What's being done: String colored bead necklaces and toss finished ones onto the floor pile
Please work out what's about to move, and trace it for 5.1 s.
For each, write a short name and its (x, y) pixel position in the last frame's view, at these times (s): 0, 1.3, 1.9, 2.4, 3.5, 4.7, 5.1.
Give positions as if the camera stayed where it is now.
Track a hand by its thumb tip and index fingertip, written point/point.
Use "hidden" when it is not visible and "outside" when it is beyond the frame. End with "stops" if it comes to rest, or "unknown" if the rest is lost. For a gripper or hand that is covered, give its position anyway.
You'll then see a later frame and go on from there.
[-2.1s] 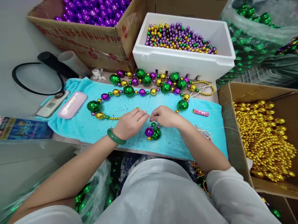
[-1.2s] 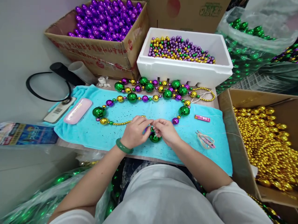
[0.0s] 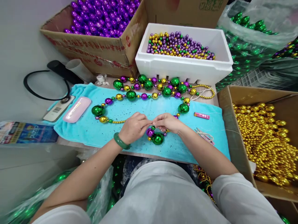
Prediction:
left hand: (151, 124)/(152, 124) (147, 122)/(150, 123) (144, 128)/(144, 130) (146, 126)/(145, 127) (144, 126)/(143, 129) (154, 137)/(153, 142) (158, 138)/(158, 143)
right hand: (153, 124)/(153, 124) (151, 128)/(148, 127) (167, 128)/(168, 130) (169, 117)/(171, 122) (166, 118)/(169, 120) (162, 127)/(166, 130) (162, 122)/(167, 123)

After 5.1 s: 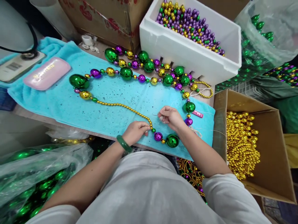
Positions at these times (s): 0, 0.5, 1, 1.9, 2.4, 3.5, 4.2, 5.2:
left hand: (149, 128)/(149, 132) (150, 128)/(147, 135) (149, 128)/(150, 132) (156, 134)/(151, 137) (152, 128)/(151, 131) (149, 126)/(149, 130) (149, 117)/(147, 123) (153, 120)/(148, 126)
right hand: (158, 111)/(163, 113) (160, 108)/(164, 111) (157, 112)/(162, 113) (134, 152)/(135, 152) (159, 120)/(158, 121) (164, 107)/(167, 107) (161, 109)/(164, 109) (158, 115)/(160, 116)

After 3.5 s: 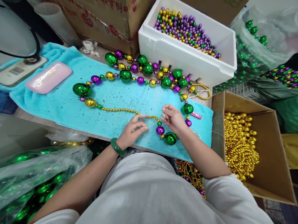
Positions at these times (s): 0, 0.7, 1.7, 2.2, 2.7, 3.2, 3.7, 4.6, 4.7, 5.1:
left hand: (148, 128)/(148, 132) (148, 119)/(147, 124) (152, 122)/(147, 127) (156, 126)/(154, 129) (154, 125)/(152, 131) (154, 126)/(150, 131) (155, 130)/(152, 132) (150, 126)/(150, 130) (151, 127)/(150, 132) (149, 127)/(148, 130)
right hand: (162, 109)/(166, 109) (159, 111)/(162, 111) (157, 117)/(159, 118) (156, 114)/(159, 114) (159, 111)/(162, 113) (152, 129)/(150, 131) (148, 141)/(151, 142) (156, 124)/(157, 125) (159, 124)/(159, 126) (159, 123)/(160, 124)

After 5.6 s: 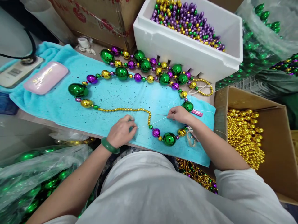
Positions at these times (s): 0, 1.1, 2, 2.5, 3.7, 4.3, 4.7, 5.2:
left hand: (136, 127)/(136, 129) (155, 121)/(155, 119) (152, 120)/(151, 120) (149, 120)/(152, 115) (150, 121)/(151, 123) (137, 127)/(137, 129) (145, 117)/(144, 119) (148, 122)/(146, 125)
right hand: (168, 117)/(169, 118) (155, 115)/(153, 115) (152, 125)/(152, 127) (150, 120)/(147, 120) (158, 123)/(156, 124) (168, 122)/(165, 124) (160, 117)/(161, 118) (157, 120)/(160, 121)

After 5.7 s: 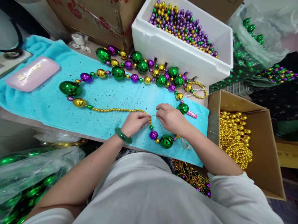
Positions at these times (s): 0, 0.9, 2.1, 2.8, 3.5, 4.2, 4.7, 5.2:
green, purple and gold bead necklace: (135, 78) (135, 78) (136, 78) (136, 79) (140, 79) (143, 80) (143, 80) (147, 80)
small scissors: (185, 142) (185, 142) (185, 142) (185, 142) (185, 142) (210, 138) (185, 123) (170, 121)
left hand: (151, 119)/(152, 118) (150, 119)/(151, 118) (138, 123)/(140, 125) (148, 116)/(146, 120) (154, 120)/(158, 114) (152, 121)/(155, 122) (154, 125)/(153, 128) (163, 120)/(161, 120)
right hand: (159, 116)/(157, 118) (153, 126)/(151, 127) (173, 122)/(172, 122) (159, 116)/(162, 119) (192, 110)/(190, 109) (203, 141)/(201, 136) (184, 127)/(179, 116) (173, 117)/(164, 123)

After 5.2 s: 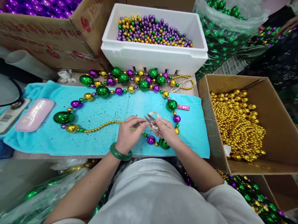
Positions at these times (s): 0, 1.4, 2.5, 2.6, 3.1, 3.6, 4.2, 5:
small scissors: (153, 122) (148, 127) (151, 121) (150, 121) (149, 124) (149, 126) (177, 131) (189, 151)
left hand: (147, 122)/(147, 123) (138, 124)/(140, 124) (143, 120)/(142, 123) (143, 120)/(143, 123) (143, 121)/(143, 123) (143, 121)/(143, 124) (144, 125)/(146, 123) (138, 130)/(140, 128)
right hand: (155, 117)/(152, 125) (149, 134)/(147, 134) (152, 125)/(149, 124) (151, 124)/(147, 123) (148, 127)/(146, 125) (147, 129)/(146, 128) (172, 139)/(173, 141) (182, 108)/(180, 105)

